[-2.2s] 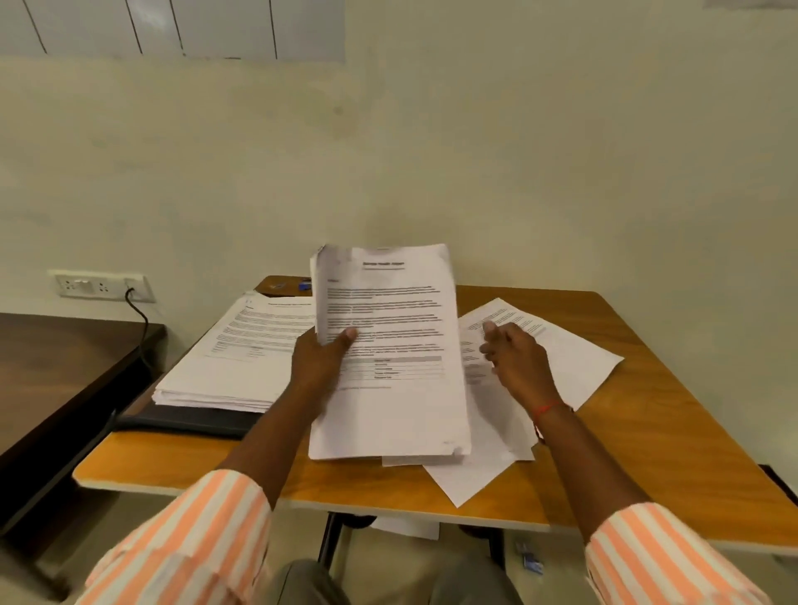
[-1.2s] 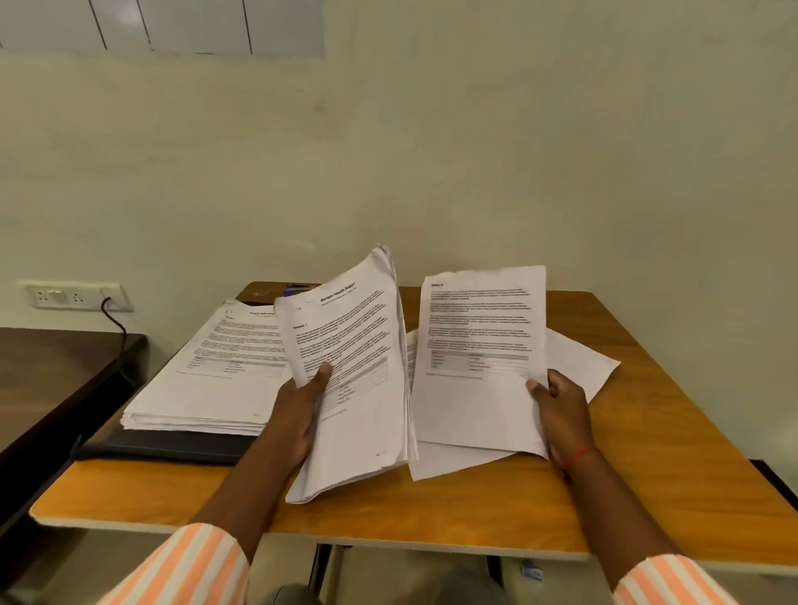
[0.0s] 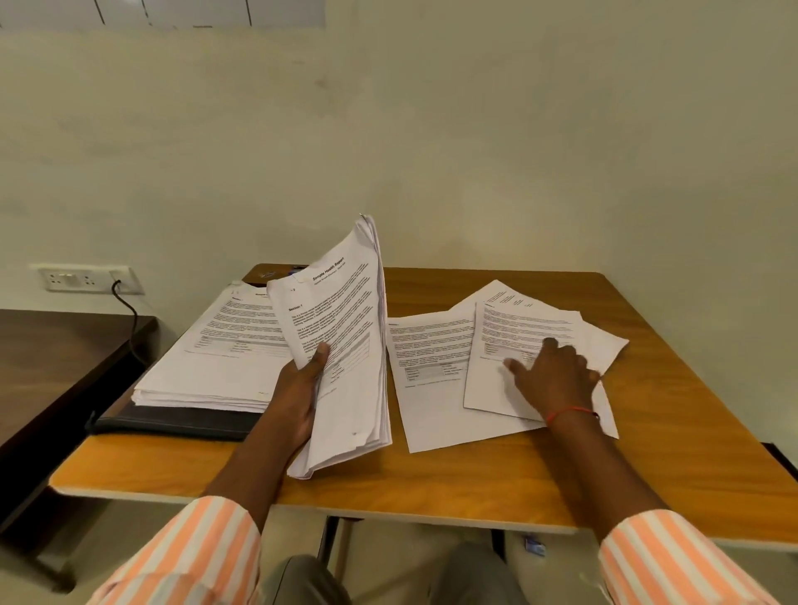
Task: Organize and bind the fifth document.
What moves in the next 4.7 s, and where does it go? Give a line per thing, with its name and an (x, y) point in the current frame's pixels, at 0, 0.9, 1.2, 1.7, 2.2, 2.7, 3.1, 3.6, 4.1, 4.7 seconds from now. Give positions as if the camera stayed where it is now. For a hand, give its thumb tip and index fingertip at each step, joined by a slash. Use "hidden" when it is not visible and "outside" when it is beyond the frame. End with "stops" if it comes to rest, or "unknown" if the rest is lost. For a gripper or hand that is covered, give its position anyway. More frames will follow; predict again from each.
stack of health report pages: (342, 349) (356, 355) (380, 365) (377, 365) (378, 364) (381, 363) (398, 383) (414, 384) (416, 389) (494, 347)
printed paper sheet: (524, 362) (468, 394) (468, 394) (468, 394) (468, 394) (468, 394) (468, 394) hidden hidden (356, 418)
printed paper sheet: (586, 337) (519, 330) (519, 330) (505, 316) (516, 302) (506, 334) (533, 393) stops
left hand: (332, 348)/(338, 348) (338, 353)/(341, 346) (343, 356)/(342, 341) (343, 357)/(342, 342) (344, 357)/(344, 342) (329, 359)/(338, 345) (335, 353)/(348, 354) (327, 346)/(341, 348) (332, 350)/(352, 355) (351, 371)/(332, 364)
right hand: (508, 360)/(547, 347) (520, 331)/(550, 321) (521, 332)/(569, 329) (560, 317)/(559, 316) (580, 318)/(586, 316) (557, 336)/(576, 321) (441, 356)/(446, 337) (462, 362)/(461, 344) (460, 363)/(459, 341) (529, 352)/(531, 336)

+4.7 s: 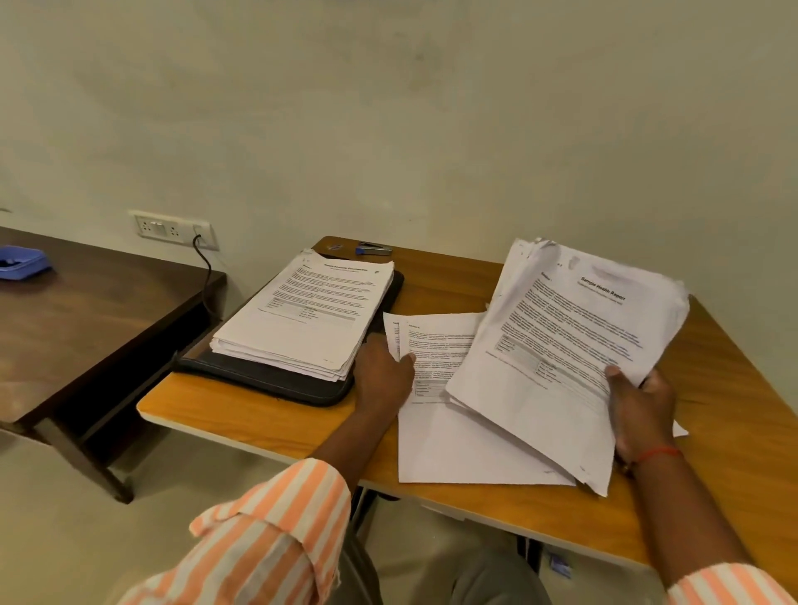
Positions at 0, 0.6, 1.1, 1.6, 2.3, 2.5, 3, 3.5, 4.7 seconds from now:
stack of health report pages: (567, 355) (525, 386) (533, 378) (566, 361) (578, 309) (480, 372) (487, 336) (491, 308) (459, 364)
printed paper sheet: (443, 405) (437, 352) (461, 317) (410, 253) (463, 397) (411, 379) hidden hidden hidden
printed paper sheet: (391, 334) (391, 334) (391, 334) (391, 334) (391, 334) (391, 334) (391, 334) (391, 334) (572, 341)
left hand: (412, 354)/(394, 345) (408, 340)/(404, 339) (359, 267)/(367, 275) (308, 222)/(309, 226) (380, 316)/(379, 321) (399, 318)/(400, 327) (433, 281)/(428, 266) (441, 274)/(418, 267) (430, 340)/(425, 322)
right hand: (608, 368)/(612, 351) (574, 372)/(575, 355) (585, 368)/(588, 351) (605, 365)/(610, 349) (614, 330)/(625, 315) (532, 354)/(533, 335) (535, 313)/(554, 306) (521, 319)/(530, 302) (589, 359)/(596, 345)

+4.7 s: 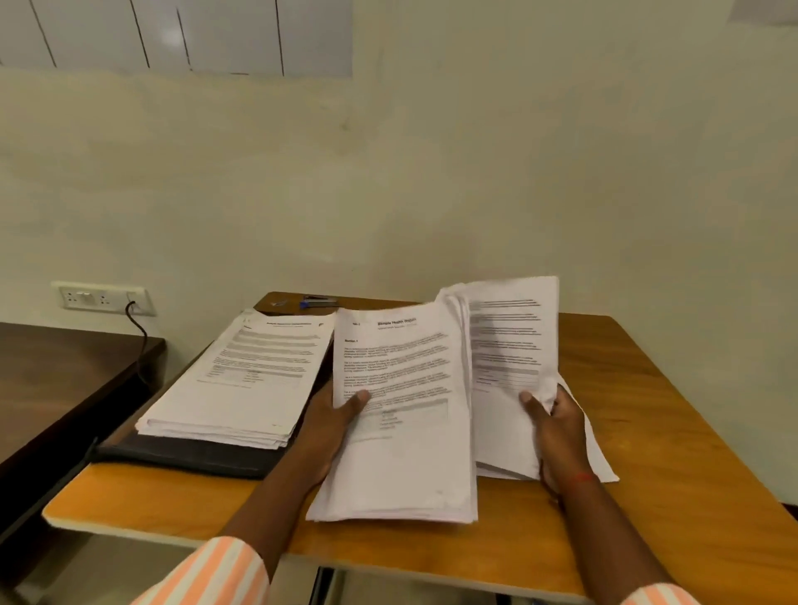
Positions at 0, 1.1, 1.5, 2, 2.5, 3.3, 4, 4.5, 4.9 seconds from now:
stack of health report pages: (401, 412) (412, 412) (436, 336) (435, 373) (433, 364) (413, 420) (412, 432) (429, 445) (437, 457)
printed paper sheet: (509, 374) (477, 374) hidden hidden hidden hidden hidden hidden hidden
printed paper sheet: (596, 452) (596, 452) (596, 452) (596, 452) (596, 452) (509, 420) (496, 427) (499, 404) (486, 389)
left hand: (371, 391)/(366, 373) (365, 390)/(362, 374) (375, 318)/(370, 307) (375, 348)/(355, 328) (369, 368)/(359, 364) (379, 412)/(361, 377) (373, 426)/(369, 405) (390, 432)/(386, 420) (403, 424)/(392, 415)
right hand: (521, 392)/(526, 377) (487, 392)/(466, 384) (485, 350)/(491, 325) (469, 386)/(479, 361) (469, 387)/(478, 367) (511, 410)/(549, 409) (499, 428)/(526, 435) (487, 408)/(505, 414) (469, 447)/(463, 417)

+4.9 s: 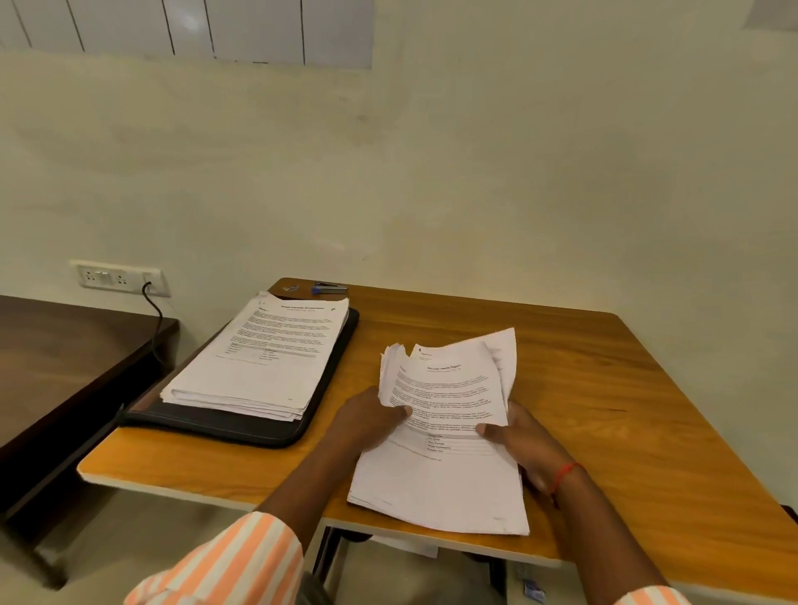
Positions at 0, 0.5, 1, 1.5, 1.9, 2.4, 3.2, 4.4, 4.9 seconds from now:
stack of health report pages: (443, 437) (443, 341) (448, 353) (450, 365) (452, 347) (450, 350) (460, 350) stops
printed paper sheet: (499, 362) (498, 228) hidden hidden hidden hidden hidden hidden hidden
left hand: (411, 405)/(401, 397) (393, 313)/(383, 300) (395, 308)/(378, 289) (404, 353)/(389, 331) (411, 355)/(392, 336) (416, 388)/(396, 363) (422, 392)/(408, 365) (389, 253)/(400, 269) (396, 344)/(396, 326)
right hand: (474, 428)/(469, 400) (492, 348)/(496, 323) (505, 339)/(514, 320) (486, 371)/(489, 351) (475, 376)/(484, 354) (465, 396)/(473, 372) (550, 260)/(552, 281) (550, 266)/(539, 275) (525, 348)/(515, 336)

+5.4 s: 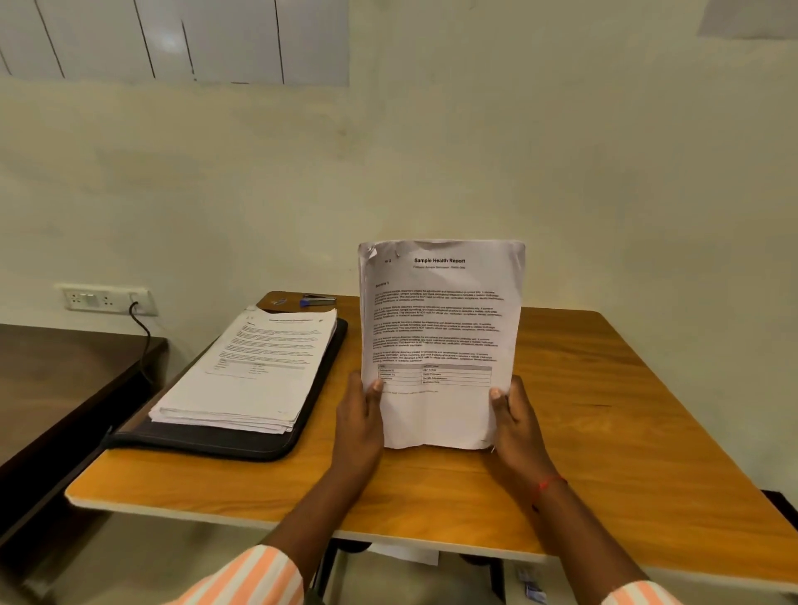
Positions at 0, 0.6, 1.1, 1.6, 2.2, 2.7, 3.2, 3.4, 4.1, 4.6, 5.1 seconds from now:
stack of health report pages: (439, 343) (430, 350) (429, 384) (418, 387) (416, 424) (423, 456) (386, 455) (357, 446) (347, 415) (347, 426) (358, 440)
small blue stapler: (317, 301) (317, 301) (317, 301) (317, 301) (317, 301) (317, 301) (317, 301) (317, 301) (310, 300) (316, 286) (330, 322)
left hand: (382, 379)/(381, 368) (380, 390)/(371, 369) (378, 428)/(372, 429) (372, 399)/(366, 406) (365, 351)/(363, 354) (367, 377)/(370, 376) (317, 353)/(318, 354) (304, 342)/(307, 349) (296, 343)/(305, 349) (300, 330)/(311, 340) (310, 325)/(315, 343)
right hand: (492, 389)/(487, 374) (482, 397)/(478, 388) (486, 431)/(486, 425) (486, 436)/(481, 431) (469, 412)/(455, 415) (468, 350)/(461, 352) (433, 350)/(426, 352) (395, 337)/(390, 342) (315, 305)/(319, 297) (319, 291)/(319, 288) (326, 337)/(328, 321)

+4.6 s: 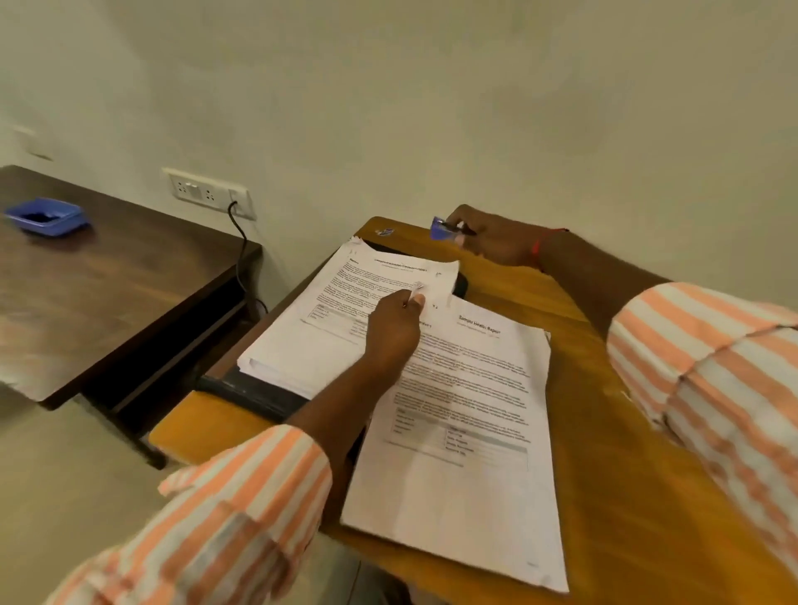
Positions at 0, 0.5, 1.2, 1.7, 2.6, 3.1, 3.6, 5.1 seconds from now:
stack of health report pages: (461, 430) (490, 481) (486, 513) (496, 530) (481, 437) (454, 400) (450, 386) (392, 320)
small blue stapler: (446, 230) (480, 303) (500, 322) (499, 327) (463, 271) (432, 234) (413, 237) (421, 237)
left hand: (419, 289)/(428, 303) (450, 303)/(452, 330) (473, 338)/(463, 328) (473, 342)/(465, 340) (405, 298)/(416, 294) (398, 280)/(405, 290) (397, 281)/(400, 289) (332, 289)/(331, 282)
right hand: (450, 237)/(447, 230) (470, 325)/(469, 295) (486, 341)/(472, 305) (485, 339)/(481, 315) (481, 286)/(466, 267) (445, 237)/(439, 228) (428, 233)/(426, 229) (442, 302)/(441, 289)

